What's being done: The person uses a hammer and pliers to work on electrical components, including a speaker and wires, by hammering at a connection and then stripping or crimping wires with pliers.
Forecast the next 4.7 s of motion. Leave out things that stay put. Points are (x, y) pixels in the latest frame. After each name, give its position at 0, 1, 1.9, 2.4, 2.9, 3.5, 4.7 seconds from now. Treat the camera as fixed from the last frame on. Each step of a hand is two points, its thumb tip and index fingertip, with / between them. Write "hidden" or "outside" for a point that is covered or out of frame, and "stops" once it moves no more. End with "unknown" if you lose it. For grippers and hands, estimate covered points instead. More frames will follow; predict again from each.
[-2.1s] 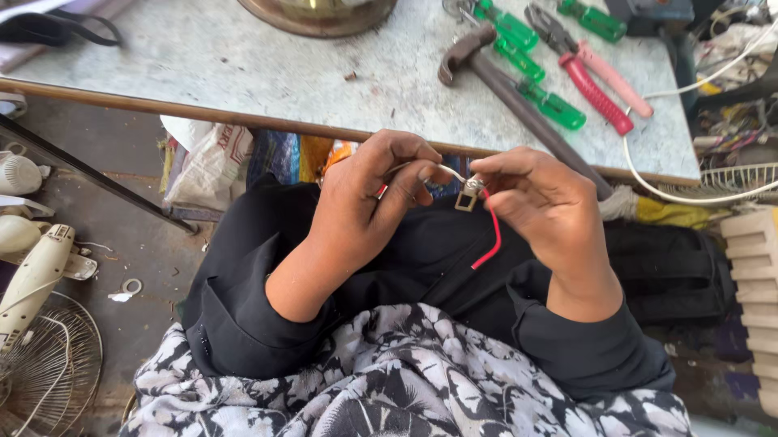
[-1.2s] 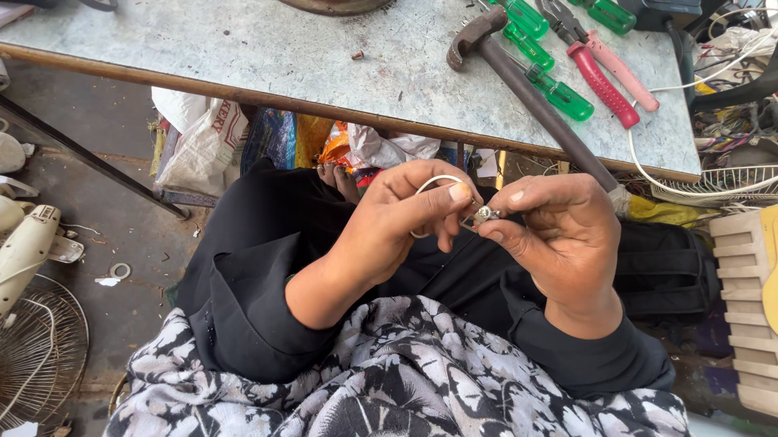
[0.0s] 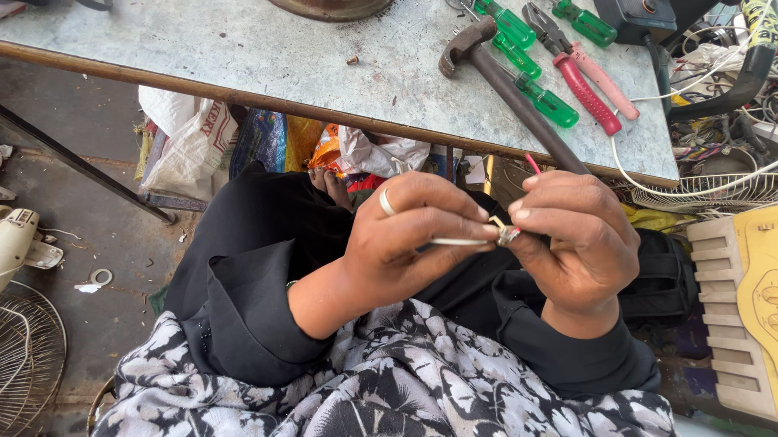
small metal connector with red and white wires: (506, 233) (488, 247) (477, 231) (485, 232) (481, 246) (488, 257) (468, 221)
left hand: (486, 248)/(483, 232) (473, 262)/(464, 253) (466, 248)/(462, 216) (466, 245)/(473, 222) (464, 240)/(468, 230) (474, 250)/(485, 234) (458, 221)/(451, 203)
right hand: (498, 228)/(530, 211) (478, 249)/(505, 230) (486, 238)/(494, 219) (490, 232)/(503, 215) (479, 250)/(499, 235) (462, 266)/(493, 245) (466, 220)/(475, 205)

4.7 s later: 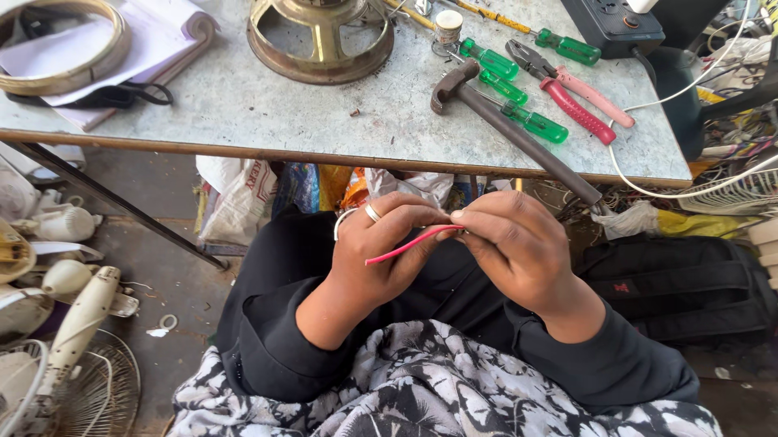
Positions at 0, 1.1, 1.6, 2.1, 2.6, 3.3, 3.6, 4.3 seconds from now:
small metal connector with red and white wires: (458, 229) (433, 194) (412, 187) (339, 140) (386, 155) (386, 157) (396, 163) (459, 198)
pliers with red and pink handles: (554, 80) (551, 76) (634, 3) (411, 248) (423, 237) (425, 242) (432, 241) (457, 281)
left hand: (449, 231)/(440, 216) (420, 202)/(423, 186) (398, 190)/(403, 180) (333, 161)/(340, 152) (380, 179)/(384, 173) (372, 171)/(377, 167) (384, 176)/(388, 170) (441, 213)/(444, 210)
right hand: (459, 230)/(461, 215) (579, 89)/(579, 69) (656, 59)/(674, 33) (445, 253)/(426, 226) (470, 245)/(422, 235) (485, 261)/(429, 260) (496, 245)/(442, 273) (475, 302)/(449, 302)

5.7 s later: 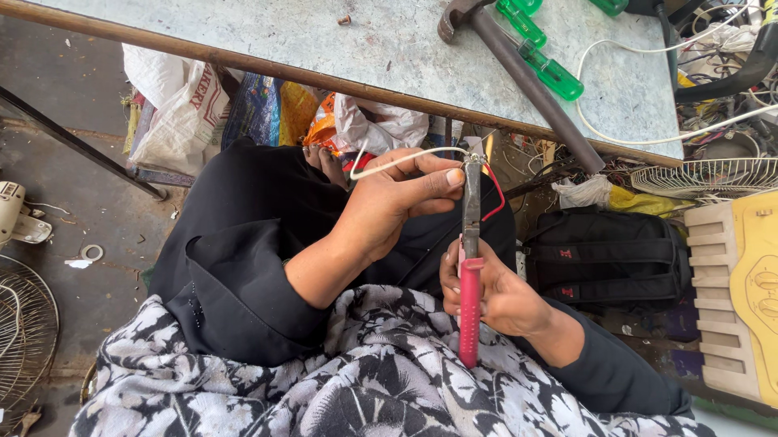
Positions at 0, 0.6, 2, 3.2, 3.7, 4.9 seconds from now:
small metal connector with red and white wires: (473, 158) (473, 160) (466, 173) (513, 175) (127, 89) outside
pliers with red and pink handles: (470, 260) (475, 257) (476, 266) (487, 271) (197, 243) (58, 225)
left hand: (451, 175)/(457, 172) (461, 187)/(458, 177) (452, 198)/(452, 191) (494, 325)/(497, 231) (276, 273)/(255, 274) (163, 299)/(162, 277)
right hand: (479, 313)/(452, 258) (459, 307)/(447, 262) (458, 313)/(449, 248) (456, 311)/(474, 236) (518, 352)/(546, 301) (403, 295)/(411, 228)

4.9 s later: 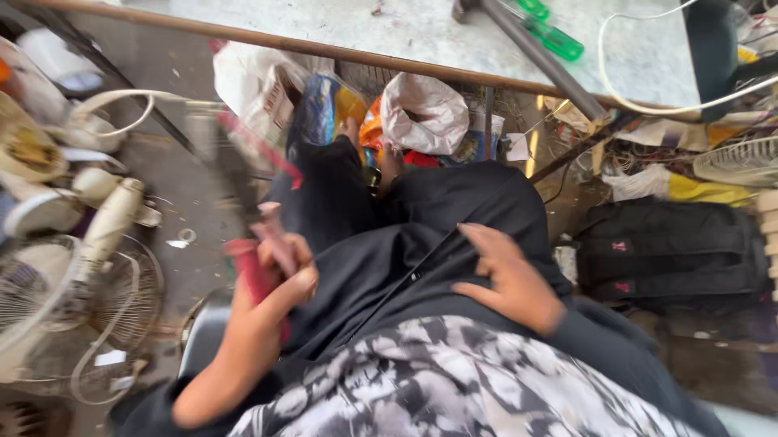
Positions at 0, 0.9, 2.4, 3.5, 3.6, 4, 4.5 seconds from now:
small metal connector with red and white wires: (202, 109) (392, 208) (442, 126) (456, 134) (458, 135) stops
pliers with red and pink handles: (252, 233) (365, 297) (381, 174) (388, 177) (388, 178) (390, 175) (394, 175)
green-handled screwdriver: (539, 32) (560, 97) (525, 207) (521, 198) (523, 200) (523, 197) (539, 174)
left hand: (310, 282)/(305, 268) (387, 340)/(374, 324) (375, 209)/(357, 185) (381, 201)/(369, 171) stops
right hand: (468, 291)/(473, 234) (560, 103)/(571, 85) (517, 218)/(509, 180) (525, 215)/(508, 182) (526, 216)/(509, 182) (526, 215)/(511, 182) (541, 184)/(519, 172)

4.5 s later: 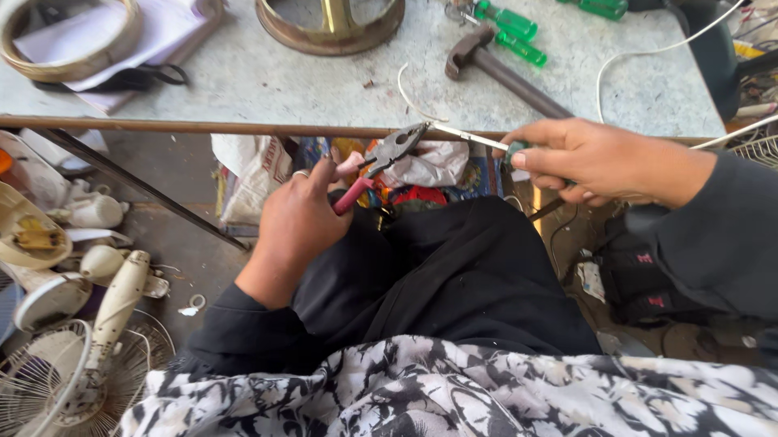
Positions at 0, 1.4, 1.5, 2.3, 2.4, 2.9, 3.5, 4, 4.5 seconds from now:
small metal connector with red and white wires: (429, 124) (431, 113) (427, 116) (433, 123) (428, 122) (427, 117) (416, 119) (417, 110) (391, 46)
pliers with red and pink handles: (361, 174) (368, 164) (365, 169) (368, 175) (367, 173) (362, 170) (355, 173) (357, 172) (349, 124)
green-handled screwdriver: (513, 149) (517, 122) (514, 122) (518, 134) (513, 134) (513, 126) (499, 129) (508, 115) (480, 35)
left hand: (346, 203)/(334, 171) (359, 189)/(335, 181) (361, 191)/(336, 183) (353, 207)/(340, 173) (354, 204)/(340, 177) (357, 191)/(332, 184) (348, 199)/(327, 187) (347, 210)/(331, 189) (348, 174)/(335, 147)
right hand: (519, 161)/(497, 153) (545, 134)/(552, 123) (540, 132)/(538, 114) (516, 153)/(521, 151) (530, 150)/(529, 135) (504, 128)/(524, 148) (497, 136)/(522, 137) (505, 131)/(523, 118) (496, 44)/outside

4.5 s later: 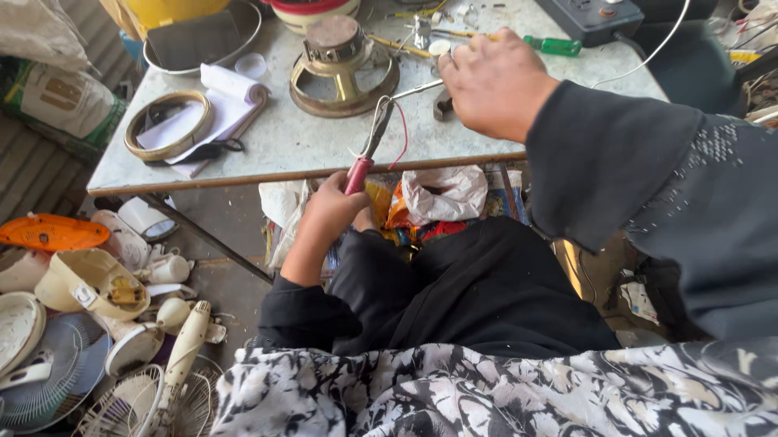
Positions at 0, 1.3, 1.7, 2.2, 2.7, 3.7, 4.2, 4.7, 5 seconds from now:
small metal connector with red and white wires: (389, 100) (392, 94) (386, 93) (393, 93) (387, 99) (409, 102) (400, 99) (398, 91) (401, 91)
pliers with red and pink handles: (363, 161) (364, 154) (361, 155) (364, 156) (359, 162) (384, 151) (370, 157) stops
green-handled screwdriver: (447, 80) (444, 76) (483, 54) (491, 72) hidden hidden (494, 157) (465, 110) (464, 110)
left hand: (366, 199)/(355, 181) (364, 189)/(345, 186) (362, 190)/(345, 183) (363, 190)/(348, 180) (356, 193)/(343, 186) (383, 182)/(368, 175) (377, 193)/(360, 179) (364, 186)/(350, 177) (365, 187)/(351, 175)
right hand: (460, 84)/(448, 53) (439, 85)/(455, 71) (478, 63)/(488, 52) (485, 82)/(490, 73) (482, 212)/(466, 200) (437, 241)/(429, 224) (494, 169)/(482, 142) (478, 116)/(465, 102) (476, 116)/(463, 100)

